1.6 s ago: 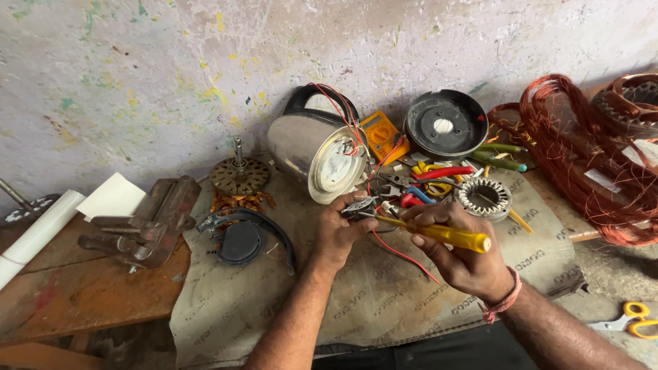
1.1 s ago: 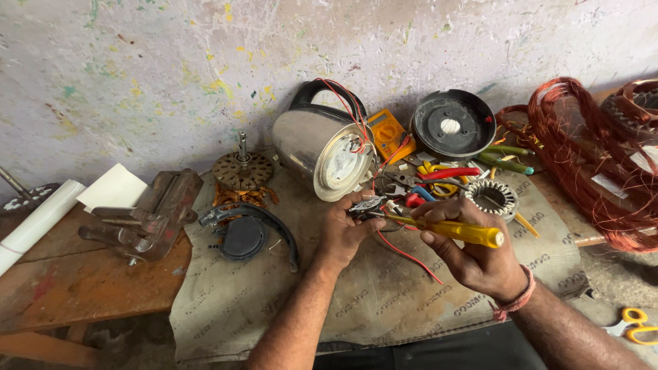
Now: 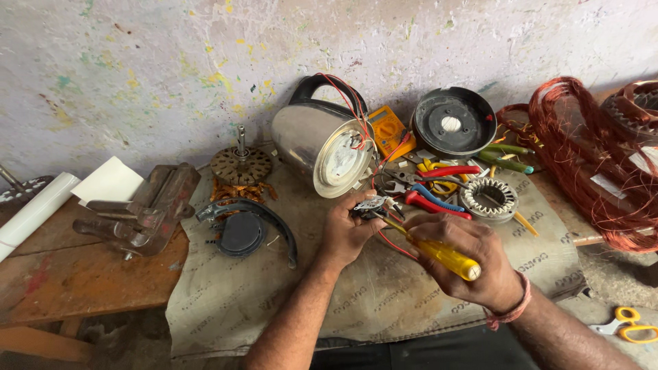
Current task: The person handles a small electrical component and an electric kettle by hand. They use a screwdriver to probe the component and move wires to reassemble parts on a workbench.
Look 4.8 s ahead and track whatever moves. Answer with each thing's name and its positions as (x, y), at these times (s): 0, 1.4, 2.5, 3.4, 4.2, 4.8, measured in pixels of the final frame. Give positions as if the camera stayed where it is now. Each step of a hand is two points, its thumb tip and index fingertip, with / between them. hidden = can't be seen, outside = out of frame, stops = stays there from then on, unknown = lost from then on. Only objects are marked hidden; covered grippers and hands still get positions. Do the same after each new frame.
small black and metal kettle connector: (370, 208) (367, 204) (342, 218) (354, 227) (353, 239) (351, 242)
yellow-handled screwdriver: (432, 249) (430, 234) (425, 196) stops
red multimeter probe with lead: (405, 253) (405, 253) (408, 266) (390, 264) (379, 255) (390, 259)
left hand: (384, 223)/(375, 195) (381, 221)/(366, 195) (357, 229)/(341, 199) (359, 239)/(348, 221) (355, 248)/(343, 232) (351, 251)/(339, 236)
right hand: (419, 256)/(418, 237) (433, 234)/(405, 210) (416, 265)/(415, 256) (422, 234)/(423, 233) (405, 266)/(394, 254) (409, 247)/(401, 238)

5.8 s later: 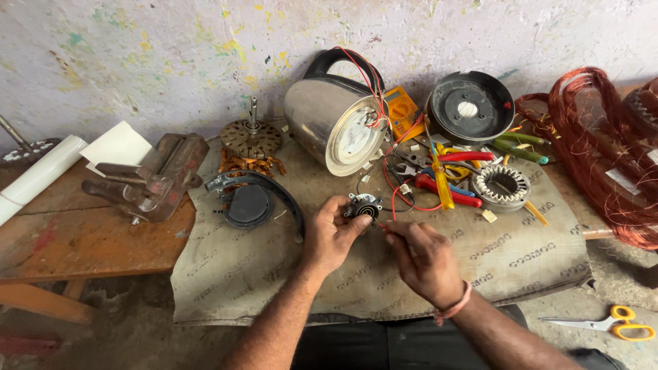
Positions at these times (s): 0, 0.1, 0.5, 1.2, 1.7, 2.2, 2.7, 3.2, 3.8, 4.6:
red multimeter probe with lead: (389, 230) (385, 225) (381, 218) (374, 227) (369, 230) (377, 233) (378, 241) (377, 246) (379, 248) (365, 230)
black multimeter probe with lead: hidden hidden hidden hidden hidden (422, 190) (426, 199) (416, 207) (415, 207) (410, 228)
left hand: (367, 218)/(359, 202) (367, 218)/(360, 205) (365, 216)/(361, 206) (359, 216)/(352, 211) (360, 218)/(346, 200) (369, 218)/(356, 200) (367, 216)/(360, 197) (369, 222)/(365, 202) (369, 225)/(367, 205) (365, 199)/(352, 196)
right hand: (390, 238)/(388, 226) (383, 234)/(382, 222) (378, 230)/(376, 217) (385, 230)/(384, 217) (384, 179)/(389, 172) (416, 174)/(406, 165) (417, 202)/(411, 198) (407, 206)/(400, 204) (400, 208)/(392, 210) (378, 257)/(384, 222)

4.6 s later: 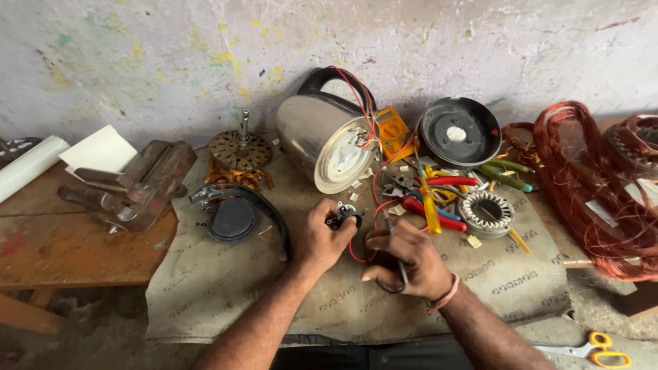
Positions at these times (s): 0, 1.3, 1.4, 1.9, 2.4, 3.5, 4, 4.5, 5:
small black and metal kettle connector: (345, 217) (345, 220) (343, 220) (342, 223) (343, 223) (348, 231) (348, 226) (350, 221) (352, 220)
red multimeter probe with lead: (352, 250) (371, 216) (366, 219) (363, 228) (365, 225) (362, 224) (362, 223) (363, 217) (356, 214)
black multimeter probe with lead: (397, 252) (404, 234) (401, 238) (397, 246) (401, 237) (397, 236) (421, 238) (423, 214) (380, 266)
left hand: (353, 219)/(340, 215) (351, 227)/(337, 197) (351, 229)/(341, 192) (352, 231)/(350, 203) (345, 230)/(350, 204) (346, 216)/(346, 211) (341, 212)/(342, 208) stops
right hand: (364, 280)/(371, 245) (387, 239)/(386, 223) (381, 240)/(381, 231) (377, 248)/(378, 240) (383, 247)/(383, 236) (383, 246)/(384, 238) (407, 230)/(403, 214) (420, 208)/(404, 195) (369, 262)/(360, 242)

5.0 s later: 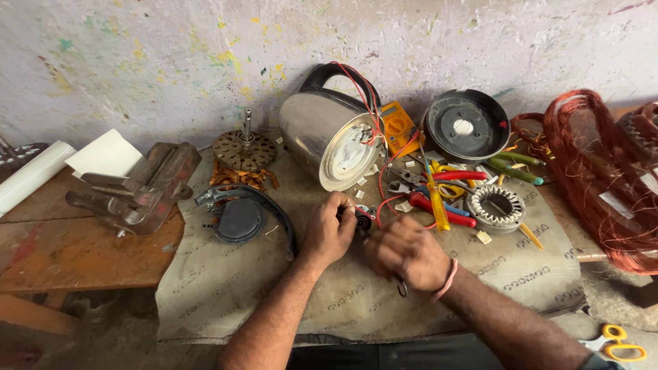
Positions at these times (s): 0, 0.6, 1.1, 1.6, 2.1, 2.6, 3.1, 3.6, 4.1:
right hand: (380, 262)/(370, 243) (382, 252)/(372, 231) (381, 257)/(374, 236) (379, 250)/(376, 234) (381, 253)/(372, 235) (378, 249)/(375, 233) stops

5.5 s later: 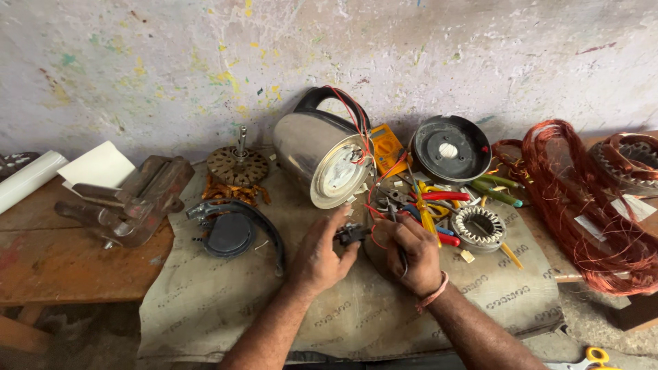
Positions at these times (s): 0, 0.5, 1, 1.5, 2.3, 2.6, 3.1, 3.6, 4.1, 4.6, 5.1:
red multimeter probe with lead: (375, 214) (369, 228) (373, 223) (383, 230) (372, 223) (368, 224) (365, 228) stops
left hand: (354, 243)/(344, 204) (359, 247)/(354, 211) (354, 251)/(362, 213) (352, 246)/(338, 213) (361, 233)/(347, 212) (358, 232)/(350, 215) (355, 229)/(353, 218) (353, 228)/(354, 223) stops
right hand: (394, 240)/(381, 221) (384, 231)/(374, 221) (362, 256)/(371, 232) (377, 246)/(374, 227) (384, 228)/(377, 220) (377, 231)/(372, 230) stops

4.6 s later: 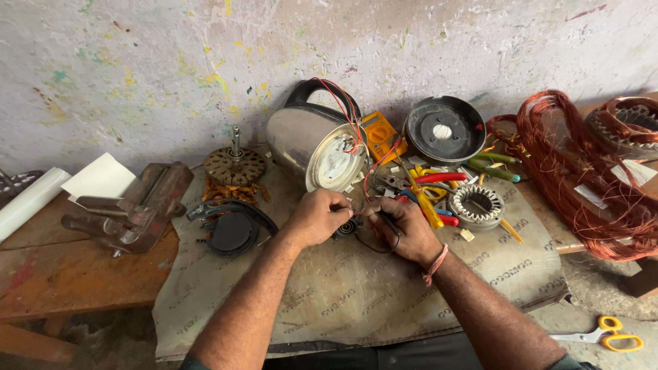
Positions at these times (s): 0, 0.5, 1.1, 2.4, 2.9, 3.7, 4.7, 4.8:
black multimeter probe with lead: (388, 222) (387, 221) (387, 223) (387, 259) (371, 258) (372, 260) (370, 246) (370, 247)
right hand: (372, 216)/(368, 217) (372, 215)/(367, 215) (372, 216)/(368, 220) (364, 248)/(358, 226) (357, 249)/(352, 232) (353, 250)/(350, 236) (355, 248)/(350, 230) (355, 248)/(349, 229)

